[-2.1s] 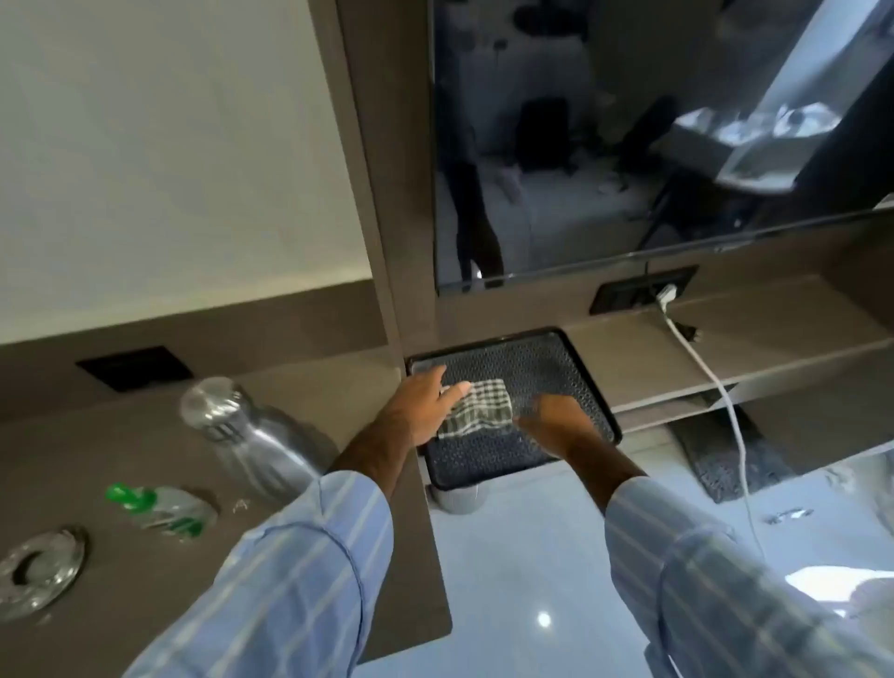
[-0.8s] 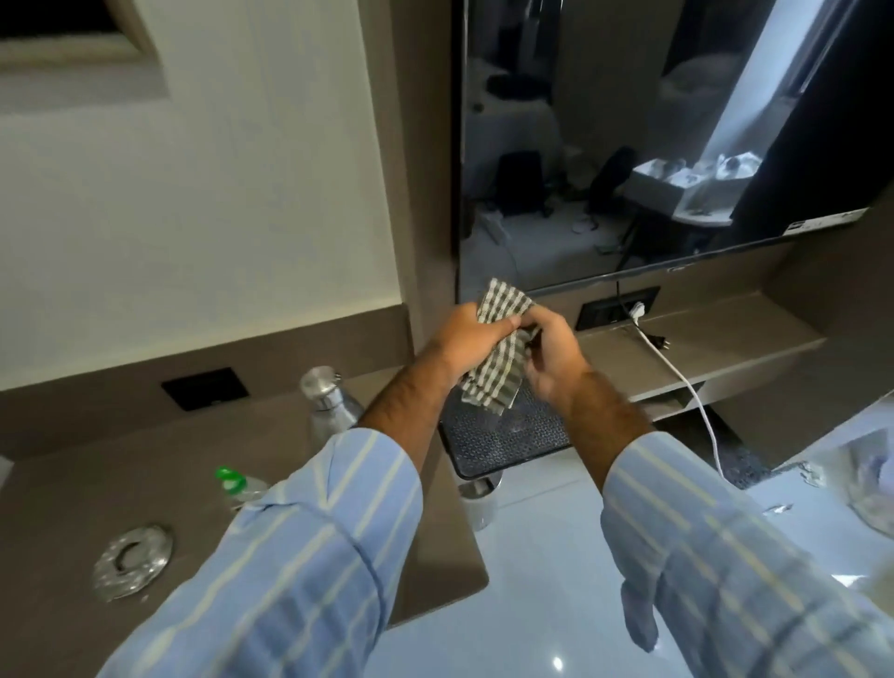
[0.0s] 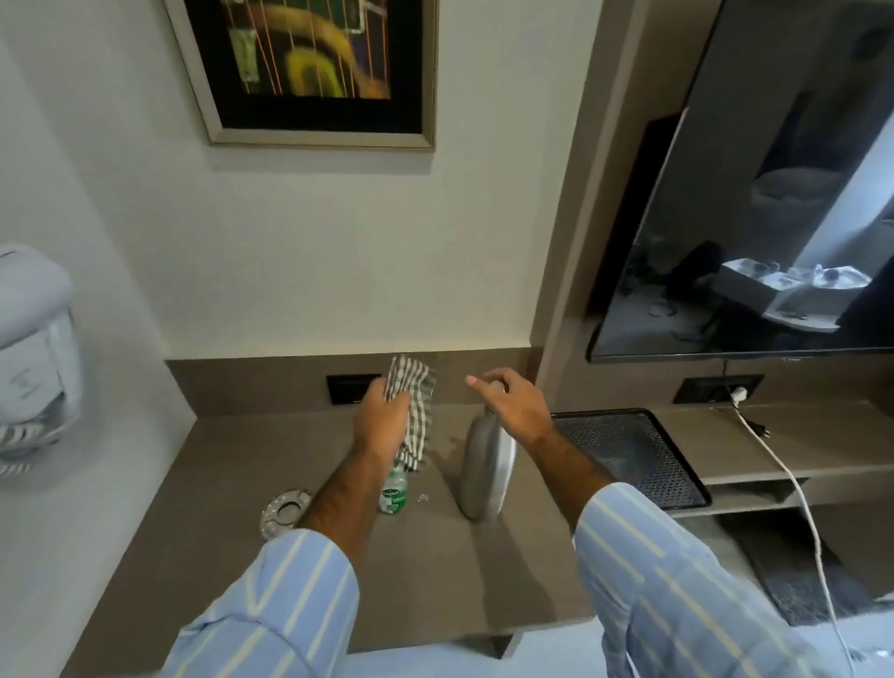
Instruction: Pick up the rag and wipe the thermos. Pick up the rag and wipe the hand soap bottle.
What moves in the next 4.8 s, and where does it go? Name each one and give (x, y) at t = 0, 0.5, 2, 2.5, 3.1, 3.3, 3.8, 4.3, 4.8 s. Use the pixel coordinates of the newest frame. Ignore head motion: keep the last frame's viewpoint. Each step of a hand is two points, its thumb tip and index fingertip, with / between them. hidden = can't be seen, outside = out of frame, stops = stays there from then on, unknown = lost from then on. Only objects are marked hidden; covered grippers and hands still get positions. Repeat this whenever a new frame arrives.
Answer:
checkered rag: (411, 405) (516, 386) (502, 390) (486, 441) (460, 445) (463, 448) (411, 393) (343, 438) (381, 426)
steel thermos: (487, 459) (538, 429) (529, 432) (516, 430) (490, 447) stops
left hand: (406, 399)/(408, 395) (518, 398)/(513, 399) (498, 409)/(499, 413) (490, 451)/(481, 444) (458, 448)/(458, 449) (459, 449)/(459, 450) (399, 387)/(402, 383) (342, 439)/(341, 441) (380, 434)/(377, 422)
right hand: (472, 379)/(482, 385) (535, 376)/(533, 381) (531, 375)/(528, 381) (531, 371)/(530, 377) (482, 393)/(482, 395) (491, 395)/(490, 398) (462, 406)/(476, 366) (383, 508)/(402, 466) (367, 476)/(372, 456)

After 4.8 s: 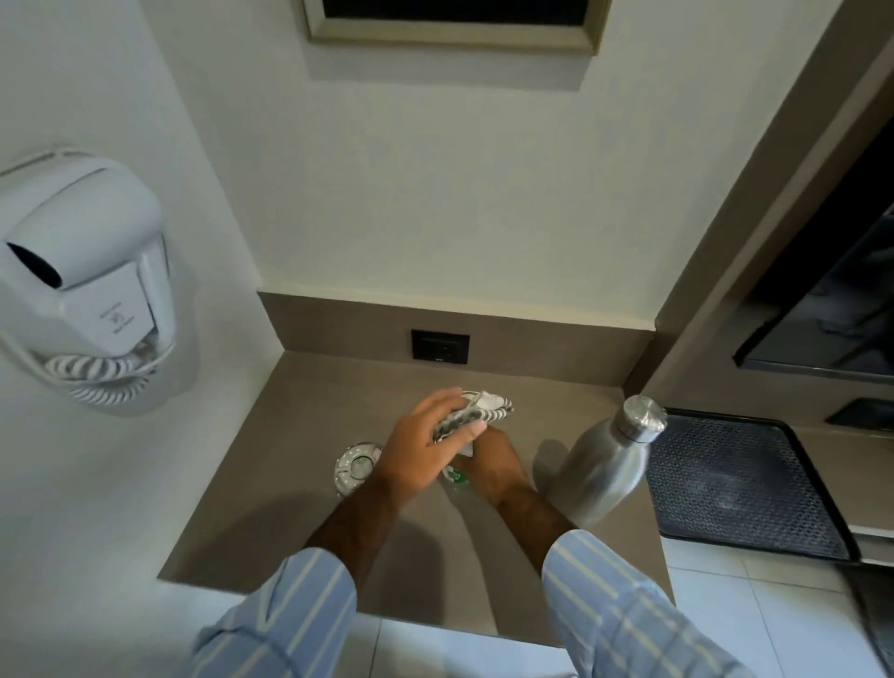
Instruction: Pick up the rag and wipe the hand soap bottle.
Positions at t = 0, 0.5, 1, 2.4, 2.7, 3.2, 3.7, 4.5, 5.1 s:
checkered rag: (472, 412) (449, 396) (483, 377) (516, 348) (483, 330) (488, 337) (452, 459) (472, 669) (450, 490)
hand soap bottle with green pump: (457, 468) (468, 433) (490, 420) (532, 380) (489, 386) (502, 390) (530, 364) (490, 438) (479, 472)
left hand: (471, 423)/(466, 403) (454, 375)/(451, 371) (478, 385)/(479, 368) (501, 357)/(508, 338) (471, 341)/(479, 324) (481, 351)/(483, 331) (453, 483)/(451, 463) (453, 659)/(470, 638) (440, 472)/(440, 471)
right hand: (446, 456)/(454, 433) (450, 440)/(467, 410) (494, 382)/(482, 373) (523, 338)/(500, 336) (496, 367)/(482, 346) (508, 349)/(511, 348) (520, 352)/(539, 334) (472, 441)/(487, 425) (473, 492)/(477, 462)

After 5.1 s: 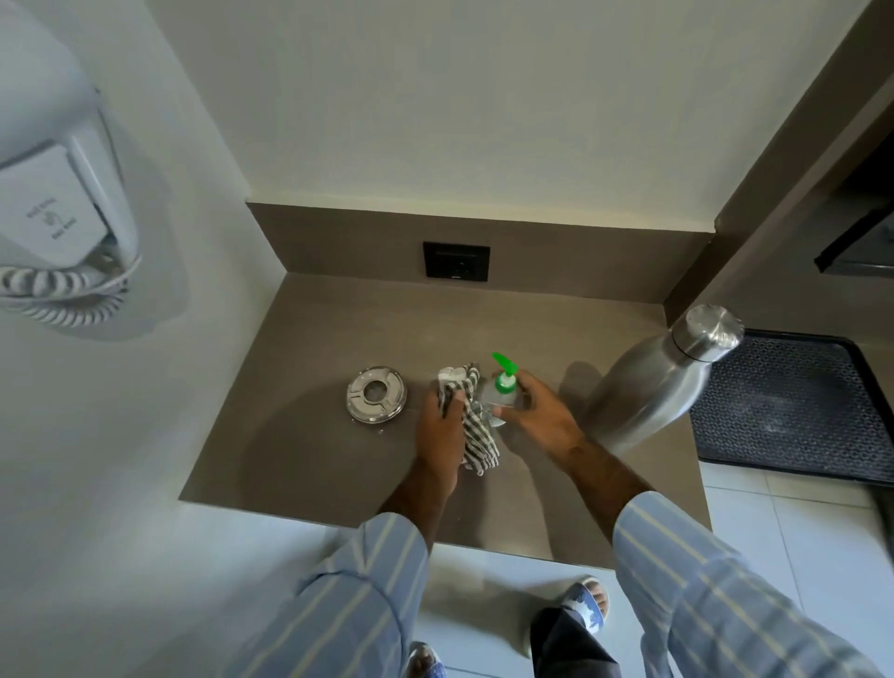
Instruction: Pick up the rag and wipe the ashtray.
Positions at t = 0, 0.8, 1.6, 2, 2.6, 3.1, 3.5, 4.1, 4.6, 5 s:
checkered rag: (469, 415) (326, 409) (340, 417) (326, 380) (324, 375) (319, 378) (331, 387) (376, 361) (349, 439) (354, 640)
round metal ashtray: (376, 394) (376, 394) (375, 397) (343, 389) (341, 372) (344, 360) (387, 347) (418, 312) (395, 331) (382, 387)
left hand: (458, 397)/(459, 396) (314, 387)/(311, 394) (333, 386)/(343, 390) (324, 354)/(339, 356) (319, 386)/(322, 381) (316, 384)/(322, 381) (315, 368)/(323, 369) (386, 371)/(392, 360) (352, 456)/(361, 441) (349, 612)/(360, 605)
right hand: (495, 417)/(499, 386) (438, 414)/(432, 413) (394, 361)/(369, 381) (340, 350)/(322, 361) (357, 332)/(313, 359) (356, 322)/(296, 351) (398, 304)/(370, 320) (430, 278)/(409, 292) (405, 298)/(382, 312) (393, 368)/(386, 375)

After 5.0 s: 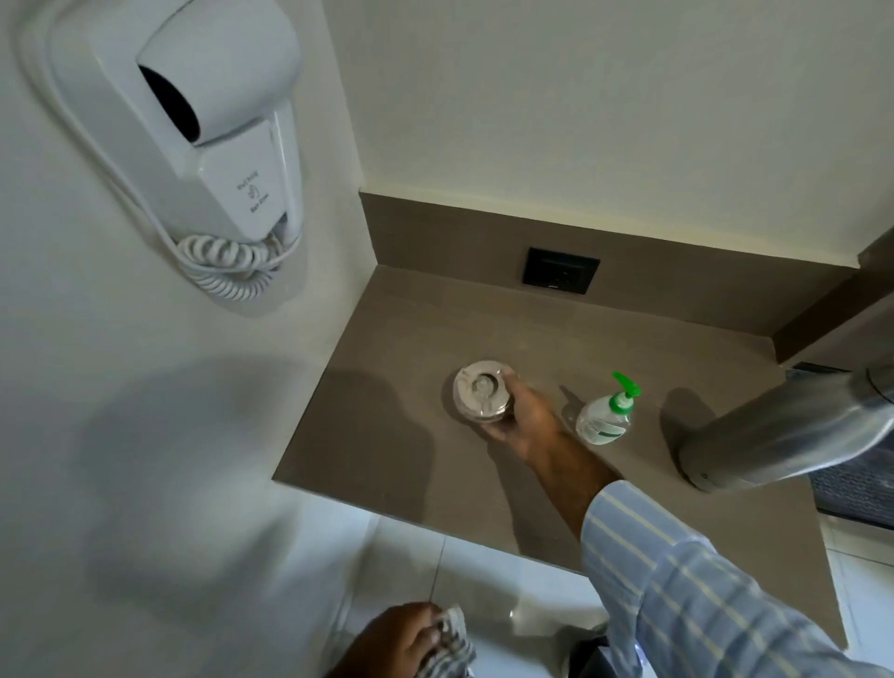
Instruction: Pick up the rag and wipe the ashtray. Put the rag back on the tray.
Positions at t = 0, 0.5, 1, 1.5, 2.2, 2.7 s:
checkered rag: (448, 647) (443, 437) (436, 411) (618, 296) outside outside
left hand: (444, 617)/(452, 611) (432, 409)/(436, 409) (418, 385)/(430, 385) (628, 228)/(629, 228) outside outside/(873, 457)
right hand: (501, 372)/(489, 378) (489, 401)/(489, 409) (464, 380)/(474, 387) (645, 286)/(634, 299) outside outside

